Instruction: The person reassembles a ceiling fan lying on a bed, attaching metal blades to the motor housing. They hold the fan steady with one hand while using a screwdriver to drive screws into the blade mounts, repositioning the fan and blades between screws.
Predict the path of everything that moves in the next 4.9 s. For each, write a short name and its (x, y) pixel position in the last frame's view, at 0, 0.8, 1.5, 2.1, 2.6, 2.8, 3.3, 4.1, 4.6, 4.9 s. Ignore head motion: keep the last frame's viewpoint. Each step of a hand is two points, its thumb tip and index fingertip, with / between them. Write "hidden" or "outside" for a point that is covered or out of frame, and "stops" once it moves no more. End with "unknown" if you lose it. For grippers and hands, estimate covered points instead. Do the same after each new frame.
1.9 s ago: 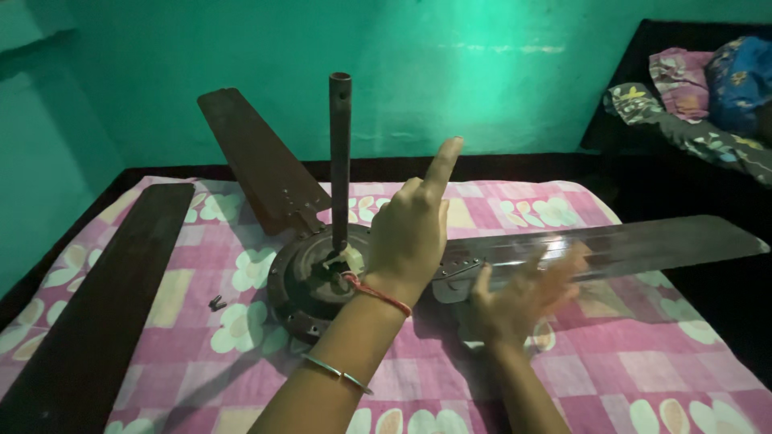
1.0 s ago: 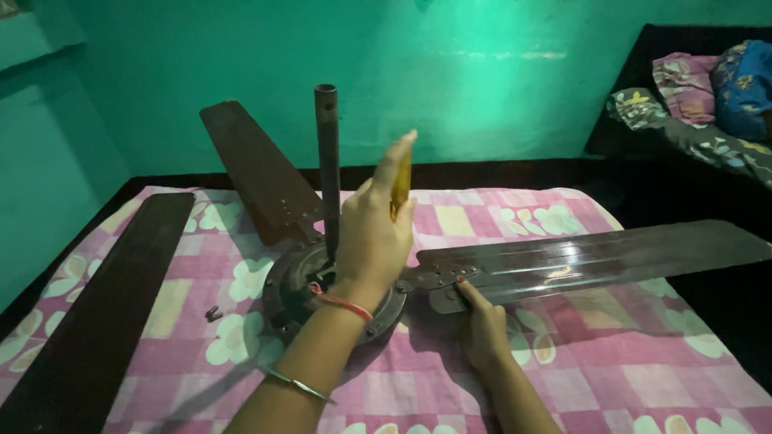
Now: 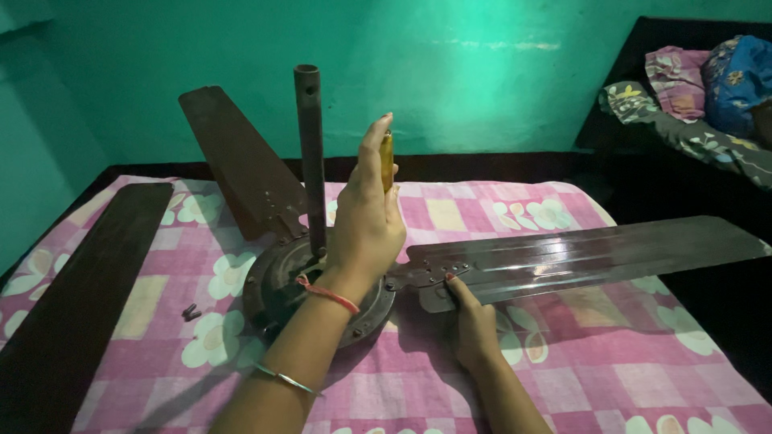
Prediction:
yellow-handled screwdriver: (387, 169) (402, 157) (386, 185) (402, 184) (424, 268) (424, 388) (381, 393) stops
ceiling fan motor with rod and two blades: (309, 283) (306, 288) (303, 280) (305, 284) (315, 280) (319, 286) (321, 285) (332, 280) stops
left hand: (396, 188)/(388, 119) (404, 183)/(396, 114) (402, 205)/(380, 135) (411, 200)/(401, 133) (426, 293)/(444, 226) (402, 397)/(441, 375) (305, 367)/(296, 333) (284, 357)/(268, 317) (305, 363)/(286, 334) (268, 339)/(264, 318)
right hand: (452, 278)/(444, 277) (450, 282)/(443, 280) (449, 279)/(443, 277) (446, 280)/(442, 277) (453, 284)/(443, 278) (450, 283)/(443, 285) (401, 296)/(391, 303) (388, 296)/(379, 299) (394, 284)/(380, 283) (383, 296)/(380, 280)

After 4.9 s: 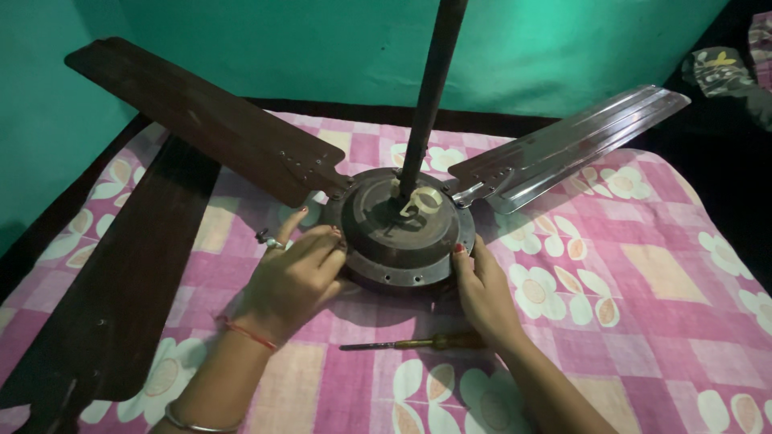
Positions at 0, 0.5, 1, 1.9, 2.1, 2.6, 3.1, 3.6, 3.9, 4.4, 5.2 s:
dark brown metal fan blade: (127, 271) (127, 271) (127, 271) (127, 271) (127, 271) (127, 271) (127, 271) (127, 271) (3, 204) outside hidden
left hand: (341, 273)/(342, 251) (364, 305)/(358, 265) (375, 313)/(370, 273) (387, 302)/(328, 234) (384, 300)/(333, 217) (364, 301)/(327, 231) (367, 312)/(322, 252) (181, 240)/(149, 242) (157, 285)/(70, 239) (159, 278)/(74, 238) outside
right hand: (459, 248)/(453, 232) (461, 248)/(454, 232) (459, 246)/(447, 233) (457, 251)/(446, 237) (450, 258)/(448, 233) (447, 259)/(457, 223) (443, 257)/(474, 221) (292, 249)/(282, 228) (165, 265)/(149, 254) (168, 287)/(166, 270) (223, 157)/outside

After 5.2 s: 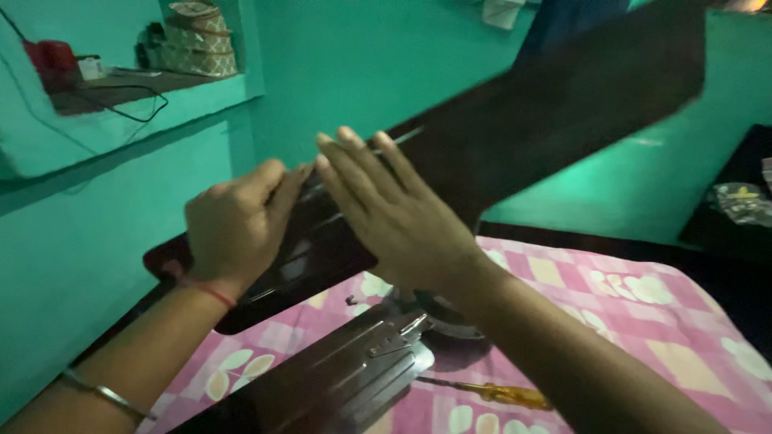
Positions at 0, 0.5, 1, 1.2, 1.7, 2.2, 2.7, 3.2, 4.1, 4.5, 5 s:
dark brown metal fan blade: (476, 151) (582, 260) (691, 360) (676, 359) (661, 345) (647, 332) (661, 345) (670, 359) stops
left hand: (307, 170)/(279, 199) (556, 263)/(528, 199) (504, 344)/(493, 292) (497, 333)/(505, 298) (516, 326)/(521, 301) (514, 321)/(517, 300) (556, 350)/(540, 367) (531, 337)/(538, 345) (513, 312)/(511, 303) (514, 317)/(516, 297) (514, 317)/(517, 298)
right hand: (378, 229)/(329, 156) (544, 294)/(573, 201) (655, 379)/(636, 298) (650, 378)/(624, 305) (627, 361)/(612, 310) (624, 337)/(611, 304) (593, 351)/(578, 310) stops

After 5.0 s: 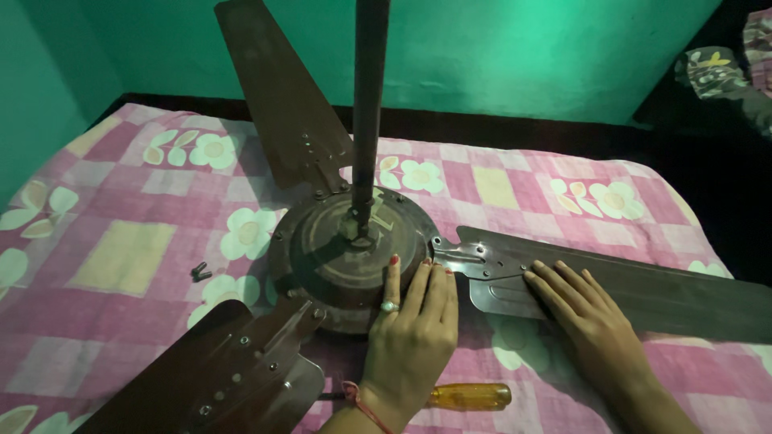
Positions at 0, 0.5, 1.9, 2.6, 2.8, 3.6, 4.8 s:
dark brown metal fan blade: (618, 292) (615, 288) (577, 275) stops
small dark screw: (199, 269) (199, 269) (199, 269) (195, 257) (197, 256) (197, 193) (398, 273)
left hand: (439, 302)/(445, 273) (441, 299)/(448, 269) (162, 279)/(170, 235) (148, 305)/(158, 256) (149, 309)/(160, 266) (137, 292)/(141, 264) (168, 289)/(123, 227)
right hand: (543, 317)/(530, 272) (540, 317)/(536, 267) (352, 300)/(328, 282) (201, 270)/(197, 252) (204, 265)/(203, 252) (197, 197)/(190, 186) (401, 296)/(399, 274)

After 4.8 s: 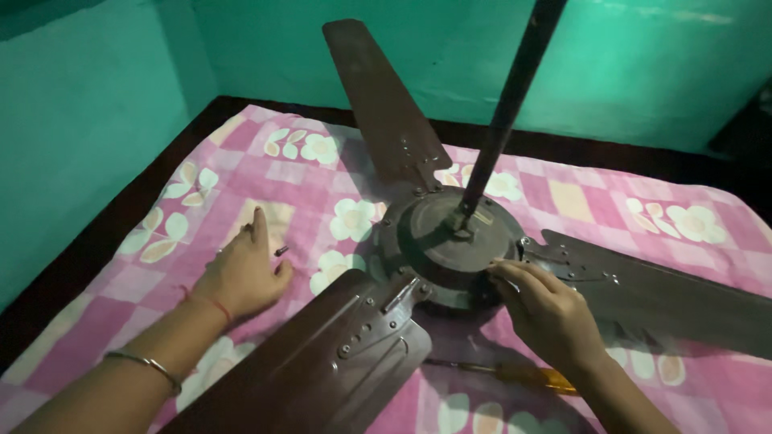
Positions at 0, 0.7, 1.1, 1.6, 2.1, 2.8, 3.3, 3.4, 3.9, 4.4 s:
yellow-handled screwdriver: (519, 375) (519, 375) (542, 378) (572, 383) (580, 259) (586, 239) (580, 174) (578, 163) (561, 159) (578, 163)
dark brown metal fan blade: (663, 301) (663, 301) (663, 301) (663, 301) (663, 301) (663, 301) (663, 301) (663, 301) (663, 301) (699, 330)
small dark screw: (493, 268) hidden hidden (636, 281) (632, 279) (592, 297) hidden hidden hidden hidden
left hand: (284, 265)/(253, 210) (457, 206)/(420, 168) (571, 333)/(574, 318) (561, 395)/(559, 376) (610, 277)/(603, 206) (596, 262)/(627, 195) (598, 197)/(610, 106) (599, 184)/(608, 91) (579, 176)/(585, 91) (586, 183)/(600, 101)
right hand: (496, 288)/(496, 267) (554, 335)/(545, 317) (575, 336)/(574, 316) (645, 293)/(649, 278) (639, 291)/(642, 273) (598, 323)/(602, 297) (590, 308)/(594, 289) (583, 286)/(585, 268) (546, 247)/(540, 239) (544, 250)/(535, 235)

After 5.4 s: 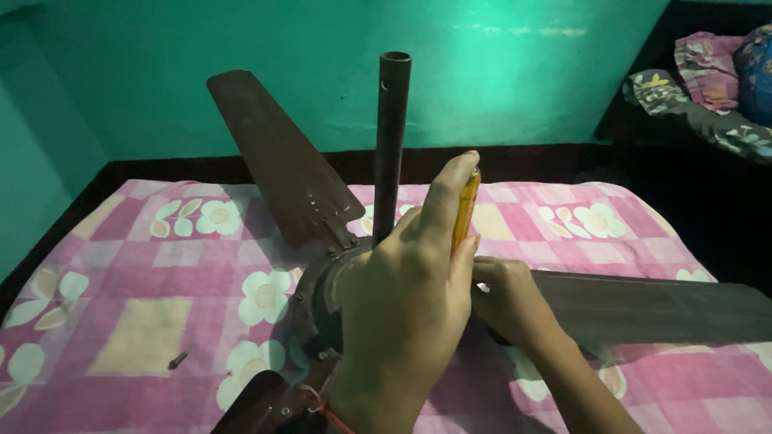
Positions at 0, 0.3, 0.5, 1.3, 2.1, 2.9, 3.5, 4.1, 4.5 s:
yellow-handled screwdriver: (464, 215) (471, 215) (467, 217) (464, 215) (463, 212) (463, 210) (459, 203) (497, 184) (503, 183)
dark brown metal fan blade: (627, 309) (626, 309) (633, 313) (635, 311) (635, 312) (636, 309) (638, 309) (649, 312) (655, 313)
left hand: (476, 236)/(466, 153) (479, 237)/(471, 154) (477, 235)/(471, 155) (478, 235)/(465, 154) (477, 228)/(463, 144) (481, 222)/(465, 144) (479, 216)/(454, 137) (508, 201)/(504, 125) (510, 198)/(514, 123)

